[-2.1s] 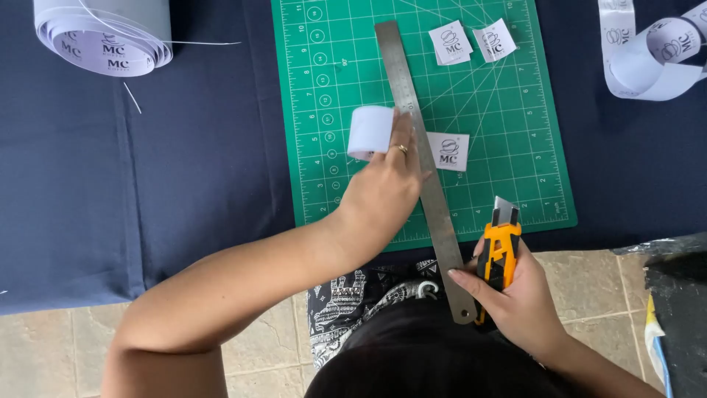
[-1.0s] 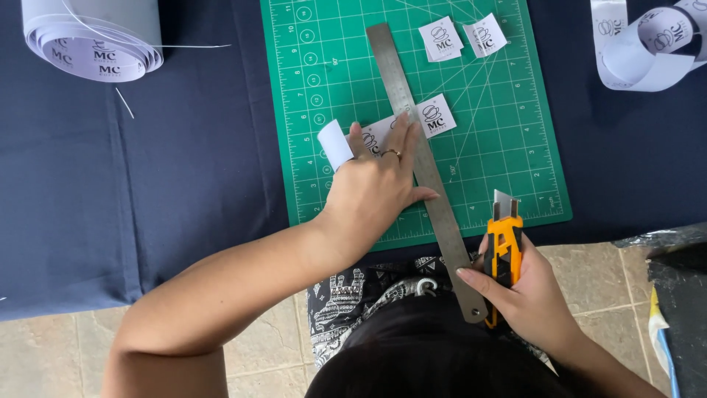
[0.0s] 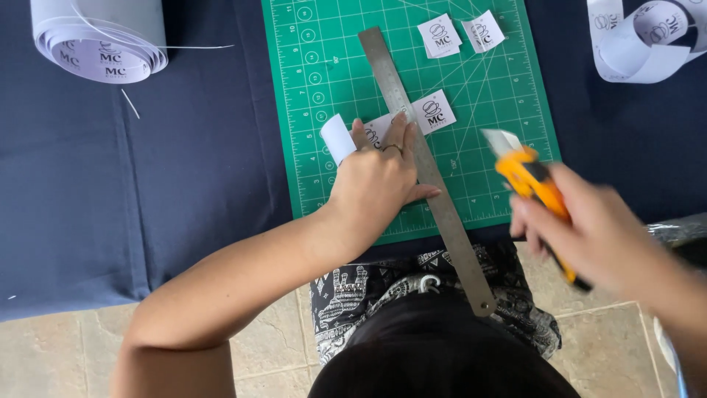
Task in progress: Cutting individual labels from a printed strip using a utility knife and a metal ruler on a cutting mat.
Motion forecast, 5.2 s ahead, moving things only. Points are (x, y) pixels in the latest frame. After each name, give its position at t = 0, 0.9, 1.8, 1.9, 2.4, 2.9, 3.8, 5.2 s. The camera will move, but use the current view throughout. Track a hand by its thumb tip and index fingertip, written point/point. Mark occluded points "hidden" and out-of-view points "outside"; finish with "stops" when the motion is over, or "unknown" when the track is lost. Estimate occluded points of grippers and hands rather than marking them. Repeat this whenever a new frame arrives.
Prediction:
metal ruler: (426, 171) (429, 171) (430, 175) (430, 169) (427, 146) (428, 140) (413, 176) (414, 179)
orange and black utility knife: (537, 199) (463, 154) (499, 173) (510, 154) (533, 118) (499, 227) (462, 268) (449, 135)
short printed label strip: (378, 130) (372, 133) (373, 129) (377, 121) (379, 96) (382, 110) (374, 110) (356, 116)
left hand: (436, 196)/(409, 123) (436, 187)/(413, 122) (436, 196)/(413, 123) (439, 187)/(416, 117) (433, 156)/(408, 87) (424, 155)/(400, 99) (417, 205)/(388, 108) (422, 205)/(389, 110)
right hand: (520, 211)/(516, 204) (436, 144)/(455, 166) (469, 189)/(496, 186) (478, 191)/(511, 169) (499, 142)/(507, 113) (460, 258)/(478, 223) (442, 299)/(440, 247) (449, 160)/(433, 89)

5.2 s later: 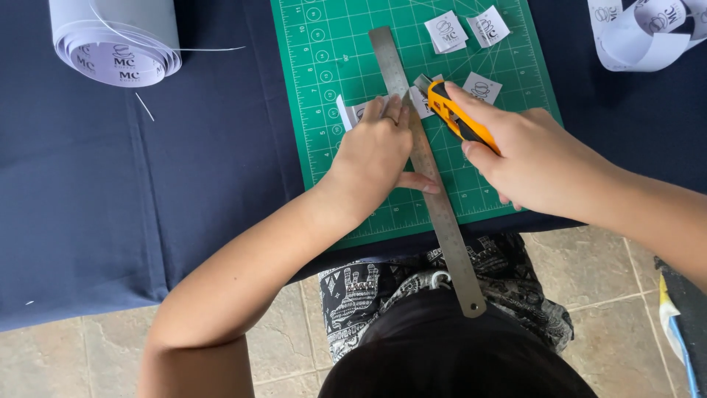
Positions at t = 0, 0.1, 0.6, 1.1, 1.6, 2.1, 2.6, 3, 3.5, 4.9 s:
metal ruler: (426, 172) (426, 171) (425, 173) (425, 172) (424, 172) (438, 160) (454, 140) (451, 142) (422, 152) (431, 150)
orange and black utility knife: (466, 124) (467, 122) (463, 119) (457, 121) (458, 150) (529, 164) (511, 216) (504, 218) (475, 233) (509, 221)
short printed label strip: (367, 113) (366, 111) (366, 110) (366, 110) (366, 111) (369, 98) (407, 65) (388, 79) (373, 74) (373, 75)
left hand: (435, 199)/(399, 106) (434, 198)/(400, 105) (429, 197)/(397, 109) (430, 198)/(401, 101) (430, 199)/(398, 111) (447, 174)/(414, 98) (419, 105)/(449, 83) (347, 97)/(359, 91) (422, 125)/(391, 63) (433, 141)/(385, 67)
right hand: (468, 148)/(448, 80) (467, 148)/(449, 80) (465, 144)/(447, 80) (461, 143)/(443, 81) (467, 173)/(445, 112) (510, 220)/(527, 197) (473, 266)/(486, 228) (471, 265)/(483, 233) (448, 278)/(457, 237) (488, 266)/(488, 237)

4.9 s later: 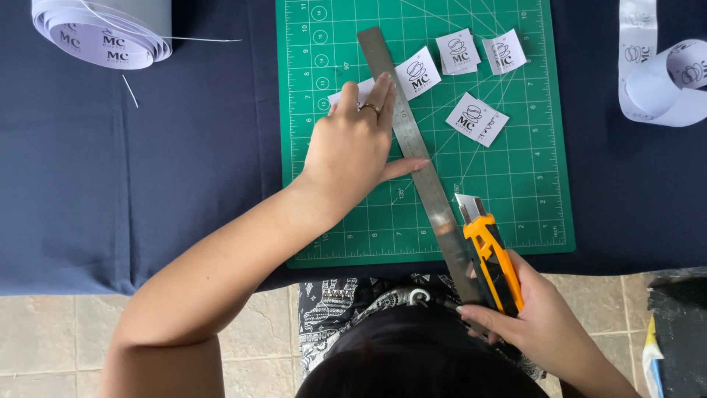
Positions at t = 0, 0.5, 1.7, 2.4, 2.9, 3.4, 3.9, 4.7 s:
metal ruler: (424, 177) (426, 181) (425, 181) (425, 178) (425, 180) (413, 182) (407, 190) (410, 191)
orange and black utility knife: (493, 263) (502, 159) (442, 111) (449, 128) (500, 176) (471, 258) (473, 268) (481, 265)
short printed label strip: (373, 88) (368, 90) (363, 90) (364, 91) (357, 91) (377, 91) (371, 95) (373, 96)
left hand: (428, 167)/(387, 82) (427, 169)/(387, 84) (427, 169)/(388, 88) (427, 168)/(387, 84) (425, 161)/(388, 77) (354, 133)/(399, 87) (396, 145)/(352, 96) (399, 161)/(355, 88)
right hand: (463, 308)/(469, 275) (499, 195)/(500, 166) (431, 130)/(439, 117) (444, 150)/(448, 135) (479, 227)/(509, 196) (437, 316)/(455, 284) (440, 317)/(454, 287) (450, 314)/(460, 283)

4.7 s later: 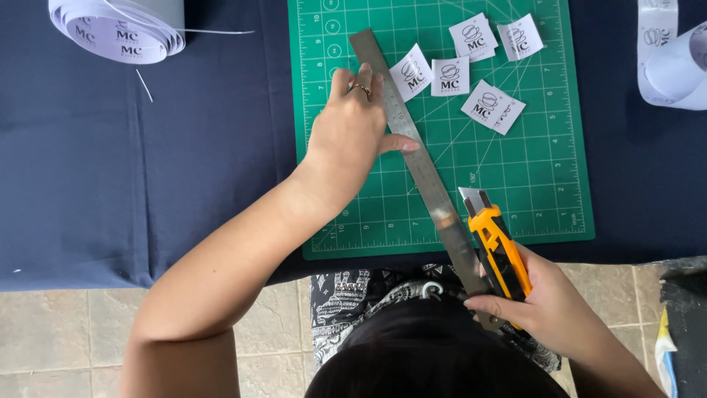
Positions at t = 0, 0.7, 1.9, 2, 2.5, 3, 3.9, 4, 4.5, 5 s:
orange and black utility knife: (498, 252) (505, 250) (434, 109) (432, 110) (442, 124) (504, 102) outside outside outside outside
short printed label strip: (387, 84) (385, 83) hidden hidden hidden hidden (368, 98) (366, 101) (439, 75) (454, 83)
white MC label: (520, 38) (520, 38) (520, 38) (520, 38) (520, 38) (520, 38) (520, 38) (520, 38) (525, 36) (551, 42)
white MC label: (450, 76) (450, 76) (450, 76) (450, 76) (450, 76) (450, 76) (450, 76) (450, 76) (450, 76) (450, 92)
white MC label: hidden hidden hidden hidden (411, 69) (411, 69) (476, 31) (499, 24) (520, 33) (543, 43)
left hand: (413, 150)/(368, 77) (413, 149)/(369, 76) (410, 150)/(374, 74) (410, 151)/(376, 73) (410, 148)/(374, 97) (411, 145)/(372, 72) (372, 120)/(357, 86) (360, 117)/(358, 88) (423, 75)/(442, 37) (452, 107)/(444, 71)
right hand: (469, 302)/(477, 271) (476, 300)/(484, 267) (436, 131)/(445, 113) (432, 132)/(444, 117) (446, 145)/(453, 132) (497, 141)/(510, 100) (492, 23)/outside (517, 3)/outside (528, 33)/(552, 8) (558, 54)/(572, 14)

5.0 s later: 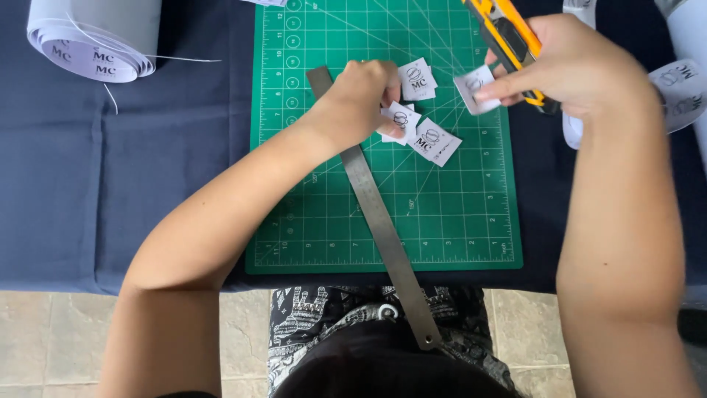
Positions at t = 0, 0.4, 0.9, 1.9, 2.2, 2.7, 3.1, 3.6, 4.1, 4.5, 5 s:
orange and black utility knife: (510, 39) (508, 41) (522, 31) (482, 38) (478, 36) (460, 16) (436, 32) (477, 10) outside (462, 6) outside
short printed label strip: (400, 119) (430, 141) (426, 164) hidden hidden hidden hidden hidden hidden hidden hidden
small stack of white MC labels: (416, 81) (416, 81) (416, 81) (416, 81) (416, 81) (419, 77) (407, 91) (404, 99) outside hidden hidden
white MC label: (477, 90) (476, 90) (481, 71) (441, 60) (436, 57) hidden hidden hidden hidden hidden hidden
white MC label: (444, 147) (441, 147) (432, 167) hidden hidden hidden hidden hidden hidden hidden hidden
white MC label: (429, 138) (434, 144) (429, 165) hidden hidden hidden hidden hidden hidden hidden hidden
white MC label: (398, 127) (421, 149) (423, 168) hidden hidden hidden hidden hidden hidden hidden hidden
white MC label: (477, 90) (477, 90) (482, 72) (443, 61) (438, 58) hidden hidden hidden hidden hidden hidden
left hand: (399, 141)/(390, 108) (422, 160)/(446, 113) (423, 185)/(429, 145) (444, 89)/(437, 47) (435, 75)/(405, 25) (422, 104)/(409, 59) (421, 122)/(392, 87) (399, 119)/(397, 81) outside outside unknown
right hand: (479, 100)/(490, 68) (476, 101)/(490, 68) (481, 81)/(496, 38) (440, 73)/(444, 52) (434, 68)/(454, 43) (438, 63)/(440, 49) (409, 79)/(412, 64) (434, 42)/(443, 37) (427, 33)/(432, 33) (426, 39)/(432, 36) (474, 3)/outside

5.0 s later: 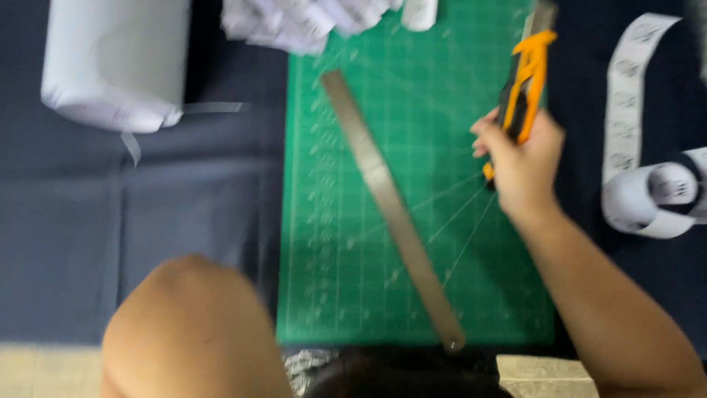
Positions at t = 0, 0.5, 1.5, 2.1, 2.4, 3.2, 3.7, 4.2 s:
metal ruler: (389, 205) (389, 205) (389, 205) (389, 205) (389, 205) (389, 205) (389, 205) (387, 228)
orange and black utility knife: (523, 91) (579, 77) (456, 189) (499, 353) (500, 351) (424, 318) (516, 276) (545, 284)
long printed label strip: (624, 111) (617, 68) (374, 257) (316, 234) (310, 229) (250, 217) (251, 217) (257, 221)
right hand: (479, 124)/(491, 121) (552, 105)/(591, 87) (413, 234)/(430, 223) (445, 393)/(479, 372) (444, 375)/(487, 367) (430, 347)/(452, 331) (507, 297)/(531, 279) outside/(431, 353)

